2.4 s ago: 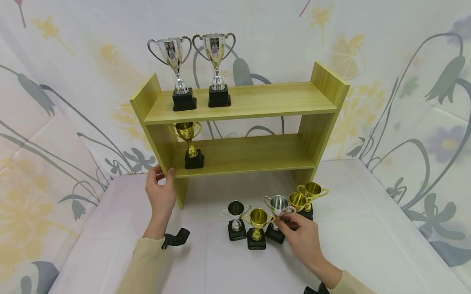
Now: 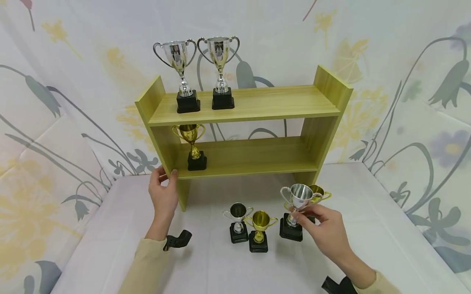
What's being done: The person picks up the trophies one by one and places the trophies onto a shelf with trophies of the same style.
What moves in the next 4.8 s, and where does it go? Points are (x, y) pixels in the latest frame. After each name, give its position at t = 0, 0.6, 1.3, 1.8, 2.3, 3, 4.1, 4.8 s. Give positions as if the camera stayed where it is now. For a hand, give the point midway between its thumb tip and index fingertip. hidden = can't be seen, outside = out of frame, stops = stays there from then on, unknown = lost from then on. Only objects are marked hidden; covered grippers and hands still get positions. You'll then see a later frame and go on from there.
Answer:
silver trophy with black base: (295, 212) (299, 201) (304, 191) (306, 183) (309, 176) (309, 168) (310, 155) (311, 149)
right hand: (295, 212) (299, 204) (302, 193) (305, 185) (309, 178) (308, 170) (308, 160) (309, 152)

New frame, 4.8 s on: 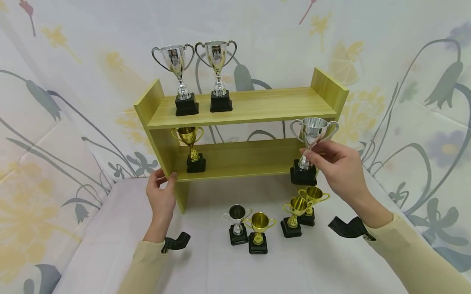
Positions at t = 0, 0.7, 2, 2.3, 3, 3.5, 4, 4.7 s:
silver trophy with black base: (308, 150) (304, 142) (307, 128) (307, 123) (306, 116) (307, 106) (304, 98) (301, 86)
right hand: (306, 153) (302, 145) (305, 129) (305, 126) (304, 118) (305, 108) (302, 100) (300, 88)

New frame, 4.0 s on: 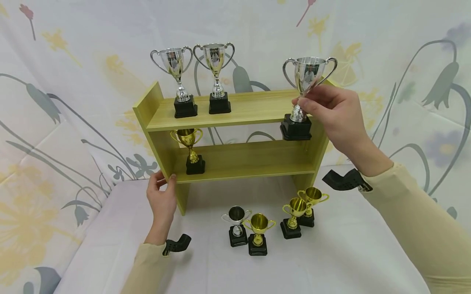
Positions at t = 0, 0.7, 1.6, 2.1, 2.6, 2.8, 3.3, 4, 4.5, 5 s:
silver trophy with black base: (302, 99) (299, 87) (293, 78) (283, 73) (274, 71) (272, 70) (266, 71) (256, 73) stops
right hand: (300, 101) (297, 89) (291, 79) (282, 76) (272, 71) (270, 71) (264, 72) (255, 72) stops

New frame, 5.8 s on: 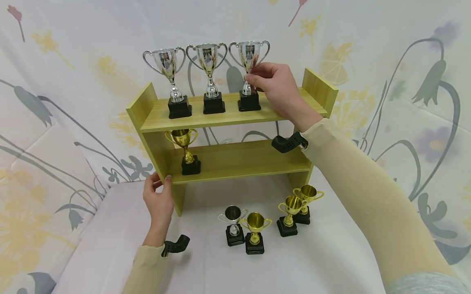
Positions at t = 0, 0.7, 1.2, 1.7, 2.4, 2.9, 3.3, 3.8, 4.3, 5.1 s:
right hand: (247, 76) (247, 77) (247, 76) (251, 74) (260, 77) (263, 78) (268, 80) (272, 97) (267, 132) (256, 180)

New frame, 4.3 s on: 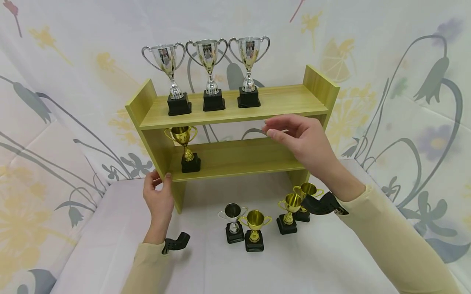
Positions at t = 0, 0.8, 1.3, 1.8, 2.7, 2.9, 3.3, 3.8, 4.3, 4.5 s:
right hand: (268, 130) (256, 178) (250, 197) (246, 218) (238, 253) (236, 251) (236, 245) (232, 243) (232, 237) (232, 236)

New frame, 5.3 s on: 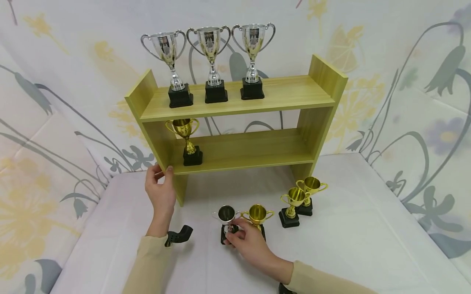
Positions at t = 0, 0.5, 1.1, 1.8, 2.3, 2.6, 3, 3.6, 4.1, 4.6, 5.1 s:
silver trophy with dark cup interior: (228, 225) (225, 234) (221, 241) (220, 242) (220, 243) (220, 243) (220, 242) (221, 244) (220, 247) (220, 247) (219, 251)
right hand: (229, 228) (225, 237) (221, 245) (222, 247) (222, 247) (221, 246) (221, 246) (220, 246) (221, 250) stops

